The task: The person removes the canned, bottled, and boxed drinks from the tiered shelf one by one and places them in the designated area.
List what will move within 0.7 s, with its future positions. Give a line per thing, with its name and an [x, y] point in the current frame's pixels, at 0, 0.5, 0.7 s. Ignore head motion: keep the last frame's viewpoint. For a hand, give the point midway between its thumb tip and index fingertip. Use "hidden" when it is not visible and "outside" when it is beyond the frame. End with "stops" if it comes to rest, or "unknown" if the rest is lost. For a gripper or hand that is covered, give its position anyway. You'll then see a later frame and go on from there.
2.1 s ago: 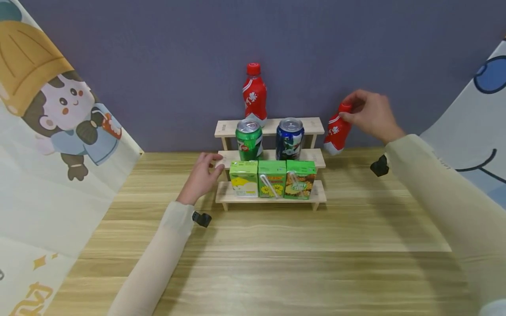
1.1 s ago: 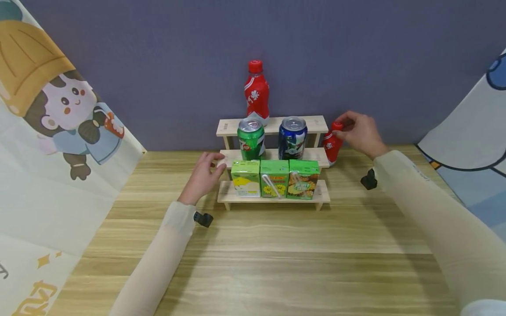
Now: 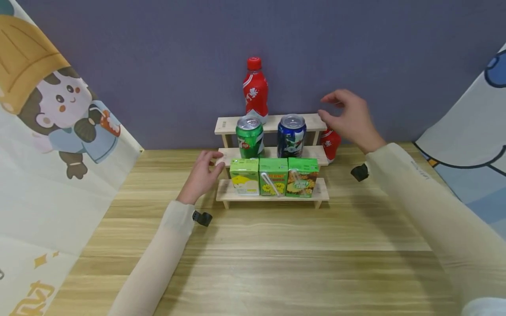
right hand: [325, 106] [289, 84] [276, 74]

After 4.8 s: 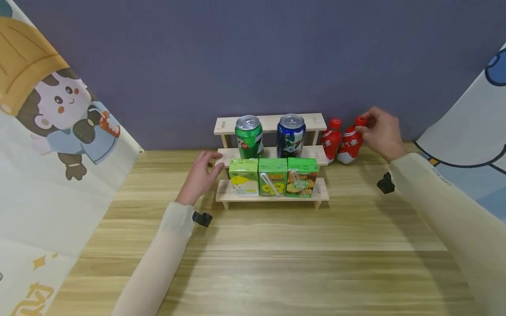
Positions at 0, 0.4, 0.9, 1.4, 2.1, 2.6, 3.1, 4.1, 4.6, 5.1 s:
blue soda can: [291, 136] [291, 136] [291, 136] [291, 136] [291, 136] [290, 136] [324, 126] [340, 161] [335, 163] [334, 162]
right hand: [363, 123] [361, 126] [361, 120] [330, 122] [293, 131] [293, 131] [331, 119] [345, 157] [340, 162] [342, 159]

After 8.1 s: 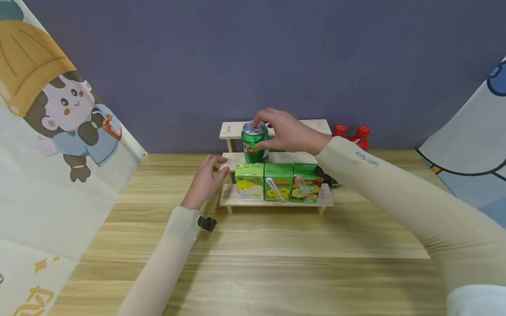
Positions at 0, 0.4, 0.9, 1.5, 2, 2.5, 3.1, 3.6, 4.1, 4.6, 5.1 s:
green soda can: [255, 143] [254, 143] [255, 141] [287, 108] [341, 107] [371, 144] [358, 161] [356, 161] [357, 160] [361, 151] [361, 151]
right hand: [255, 138] [255, 140] [256, 138] [290, 104] [348, 101] [376, 139] [365, 157] [363, 158] [363, 158] [349, 153] [328, 166]

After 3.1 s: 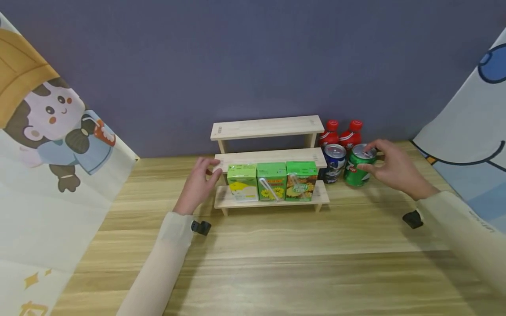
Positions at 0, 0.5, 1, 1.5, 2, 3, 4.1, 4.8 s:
green juice box with orange fruit picture: [301, 182] [301, 182] [301, 182] [301, 182] [301, 182] [309, 180] [344, 185] [340, 180]
right hand: [367, 159] [365, 161] [365, 160] [349, 156] [326, 171] [321, 178] [359, 184] [356, 179]

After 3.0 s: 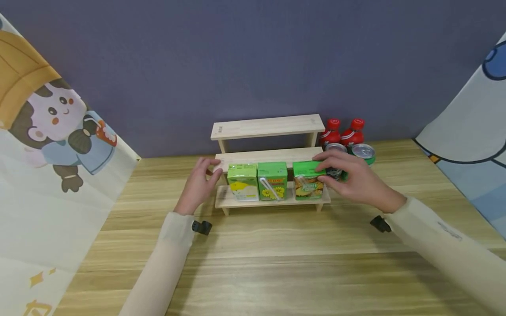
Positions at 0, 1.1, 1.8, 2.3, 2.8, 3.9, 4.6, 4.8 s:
green juice box with orange fruit picture: [309, 180] [345, 185] [341, 181] [340, 180] [340, 182] [336, 181] stops
green juice box with straw: [273, 182] [273, 182] [273, 182] [273, 182] [273, 182] [273, 182] [282, 179] [298, 173]
right hand: [322, 177] [361, 184] [357, 178] [356, 177] [355, 171] [282, 180] [290, 178] [309, 172]

